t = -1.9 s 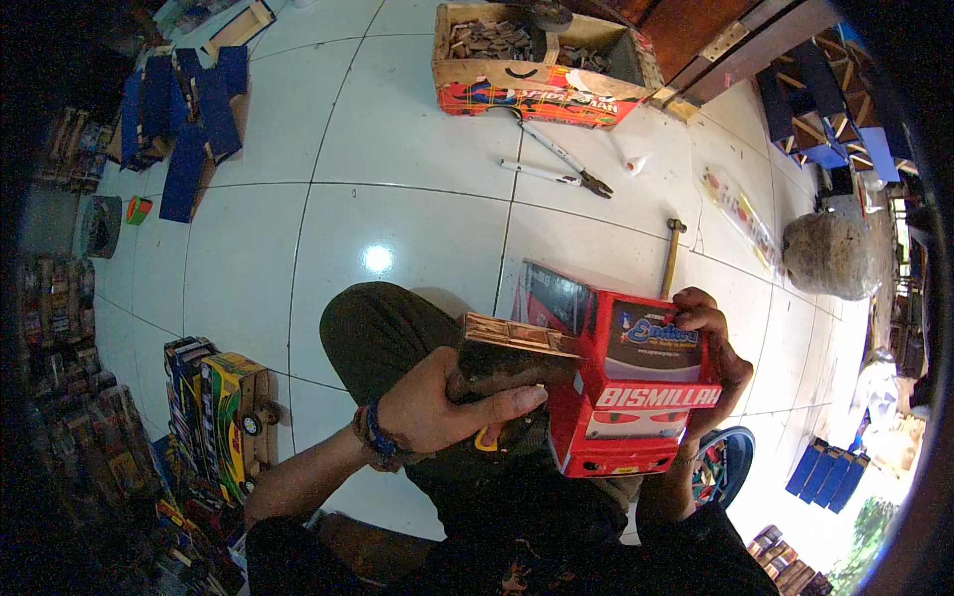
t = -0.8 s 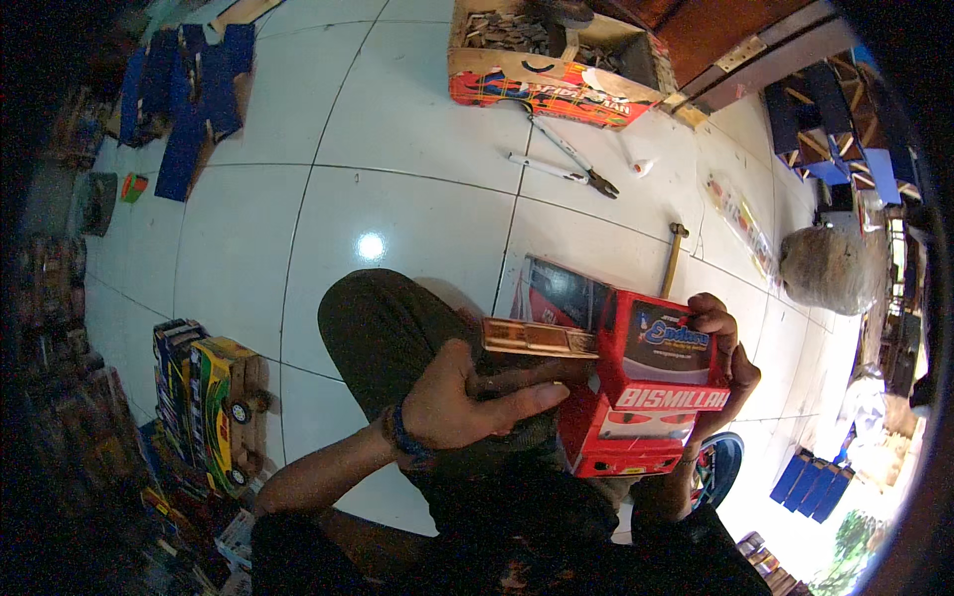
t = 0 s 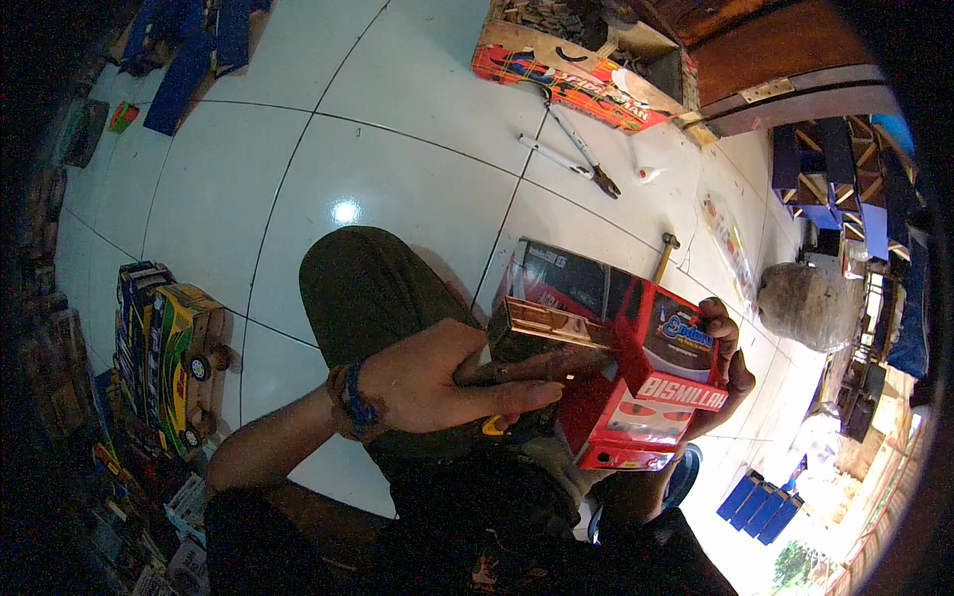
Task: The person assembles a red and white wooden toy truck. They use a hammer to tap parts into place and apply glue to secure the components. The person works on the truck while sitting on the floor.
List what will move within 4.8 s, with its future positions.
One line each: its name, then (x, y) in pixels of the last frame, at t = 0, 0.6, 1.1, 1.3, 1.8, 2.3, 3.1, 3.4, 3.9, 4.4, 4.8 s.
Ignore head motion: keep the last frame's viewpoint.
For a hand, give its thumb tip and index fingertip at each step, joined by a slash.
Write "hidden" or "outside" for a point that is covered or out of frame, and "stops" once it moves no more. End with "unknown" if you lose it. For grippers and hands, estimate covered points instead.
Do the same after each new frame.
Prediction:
red and white wooden toy bus: (623, 358) (626, 359) (627, 361) (627, 355) (639, 312) (628, 322) (563, 238) (586, 203) (583, 197) (578, 199) (577, 233)
metal staple gun: (549, 347) (548, 345) (552, 347) (532, 348) (509, 318) (258, 334) (288, 382) (282, 373) (286, 376) (305, 416) (305, 416)
left hand: (533, 406)/(537, 356) (568, 392)/(564, 366) (576, 389)/(579, 363) (551, 387)/(552, 347) (554, 388)/(528, 325) (203, 311)/(204, 281) (301, 371)/(266, 375) (303, 369)/(269, 375) (308, 373)/(271, 377) (273, 331)/(242, 325) (442, 199)/(428, 179)
right hand: (691, 431)/(722, 325) (728, 388)/(700, 334) (742, 368)/(701, 325) (754, 364)/(707, 320) (743, 321)/(716, 268) (697, 311)/(685, 256) (564, 317)/(628, 270) (594, 266)/(633, 230) (607, 239)/(638, 201) (602, 250)/(643, 200) (582, 261)/(582, 212)

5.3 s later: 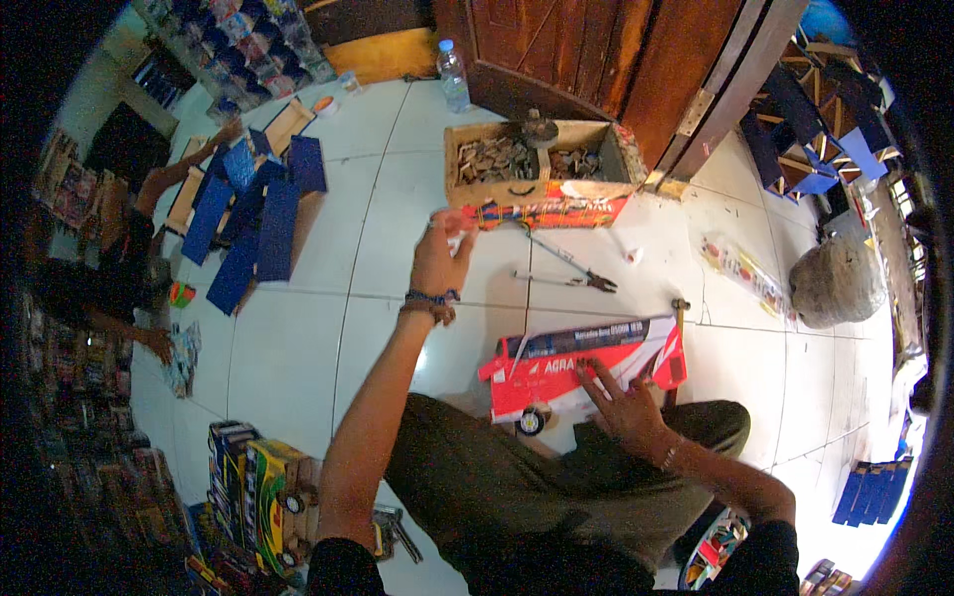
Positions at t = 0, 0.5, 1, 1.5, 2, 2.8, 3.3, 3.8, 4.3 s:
wooden-handled hammer: (680, 320) (680, 320) (694, 341) (718, 345) (712, 351) (710, 343) (714, 340) (712, 343) (710, 350)
left hand: (474, 232)/(459, 214) (476, 170)/(485, 163) (484, 161)/(476, 154) (479, 268)/(480, 259) (567, 379)/(561, 369) (565, 143)/(560, 144) (568, 149)/(561, 148) (579, 217)/(570, 207) (523, 347)/(521, 323)
right hand: (601, 411)/(592, 368) (671, 395)/(680, 375) (690, 370)/(692, 370) (704, 383)/(703, 378) (695, 389)/(696, 383) (687, 396)/(684, 388) (689, 393)/(682, 387) (690, 386)/(685, 378) (694, 387)/(693, 378)

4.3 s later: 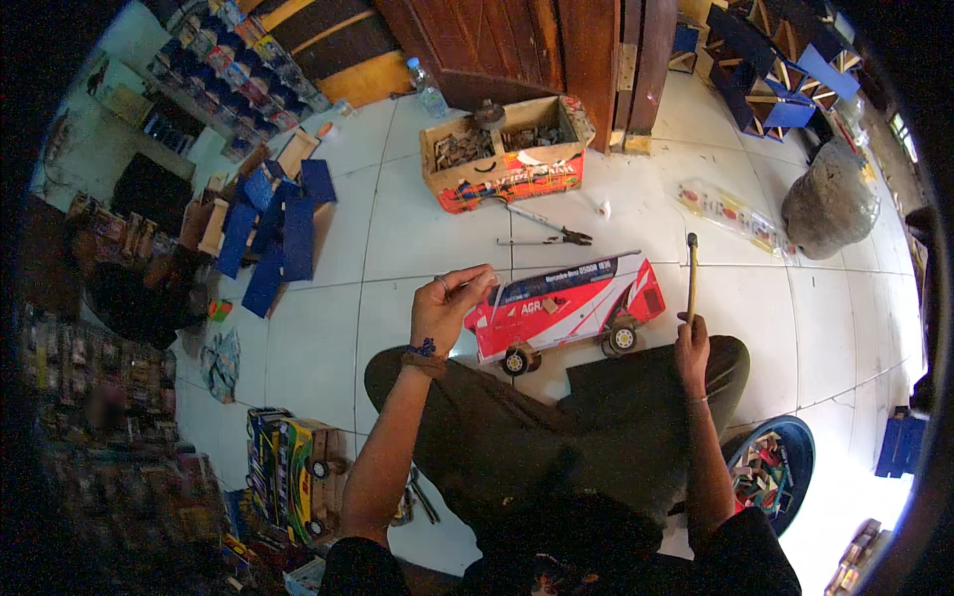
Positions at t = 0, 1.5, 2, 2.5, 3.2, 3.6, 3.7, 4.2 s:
wooden-handled hammer: (692, 283) (566, 317) (548, 321) (515, 318) (509, 326) (514, 325) (512, 314) (583, 283)
left hand: (485, 284)/(485, 267) (484, 325)/(479, 325) (486, 323)/(479, 320) (486, 321)/(478, 318) (488, 320)/(483, 317) (489, 318)/(481, 314) (489, 319)/(482, 316) (448, 353)/(429, 343)
right hand: (686, 325)/(685, 318) (579, 363)/(576, 363) (567, 360)/(565, 343) (552, 358)/(534, 323) (553, 358)/(523, 327) (554, 366)/(531, 330) (551, 364)/(529, 328) (599, 325)/(602, 288)

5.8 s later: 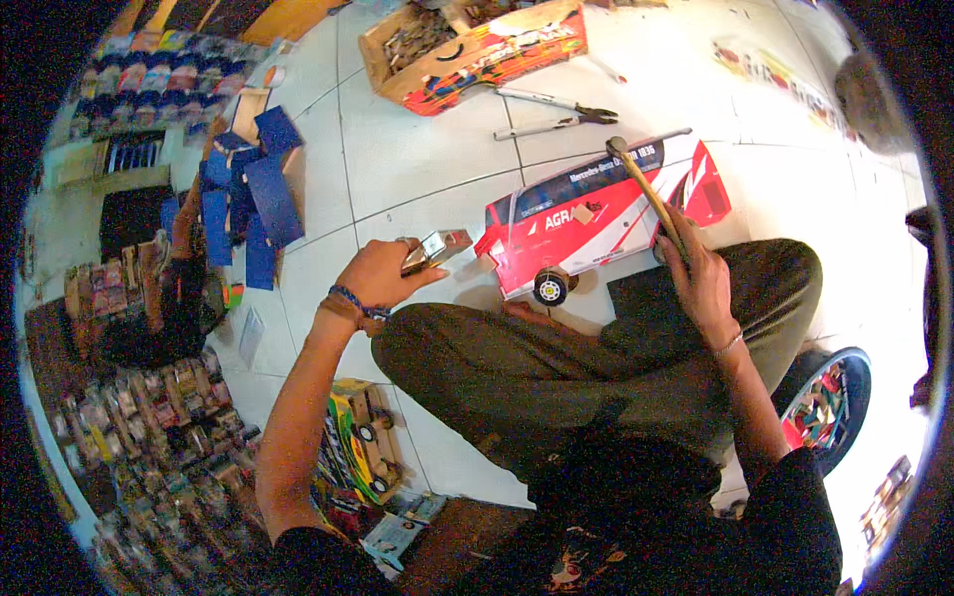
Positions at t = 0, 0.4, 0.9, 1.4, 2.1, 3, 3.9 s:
red and white wooden toy bus: (604, 213) (604, 213) (604, 213) (604, 213) (604, 213) (594, 214) (617, 179)
metal staple gun: (432, 252) (449, 258) (450, 257) (454, 258) (367, 290) (410, 384) (410, 384)
wooden-handled hammer: (647, 191) (644, 190) (644, 190) (641, 186) (679, 157) (648, 80) (767, 139)
left hand: (446, 277)/(415, 262) (454, 282)/(428, 268) (457, 278)/(426, 263) (459, 274)/(425, 264) (379, 310)/(363, 303) (421, 220)/(405, 231) (485, 210)/(496, 202)
right hand: (667, 244)/(674, 207) (666, 244)/(672, 207) (665, 244)/(673, 208) (663, 244)/(670, 207) (702, 222)/(713, 192) (675, 152)/(687, 144) (757, 188)/(743, 180)

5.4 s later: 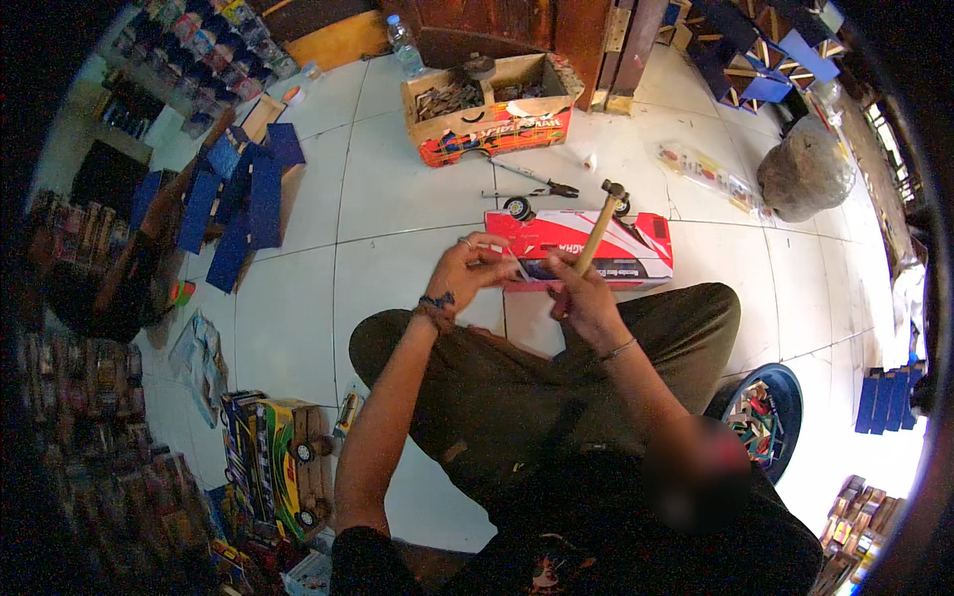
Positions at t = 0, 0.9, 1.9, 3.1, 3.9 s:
wooden-handled hammer: (598, 231) (600, 268) (534, 268) stops
left hand: (514, 265)/(509, 249) (487, 237)/(485, 239) stops
right hand: (558, 262)/(553, 259) (587, 313)/(585, 306) (569, 311)/(563, 270) (563, 315)/(562, 273) (567, 316)/(554, 280)

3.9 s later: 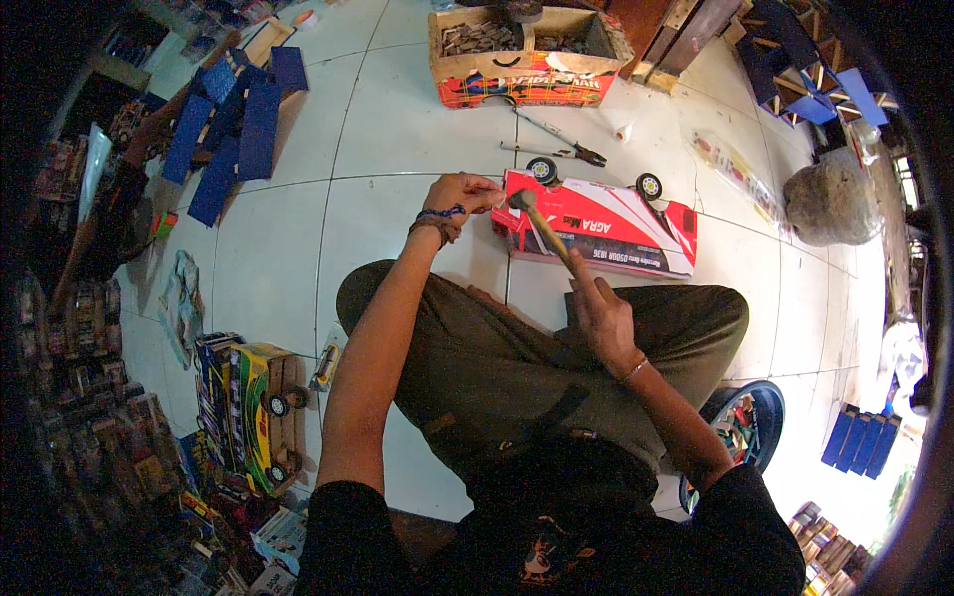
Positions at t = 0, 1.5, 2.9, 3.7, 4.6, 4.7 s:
metal staple gun: (326, 362) (293, 226) (467, 207) (462, 209) stops
wooden-handled hammer: (547, 232) (491, 155) (486, 152) stops
left hand: (501, 197)/(498, 193) (303, 256)/(289, 242) (462, 226)/(435, 204) (446, 220)/(435, 193) (443, 212)/(436, 184) (443, 212)/(435, 183)
right hand: (576, 294)/(571, 256) (489, 206)/(515, 193) (475, 204)/(502, 194) stops

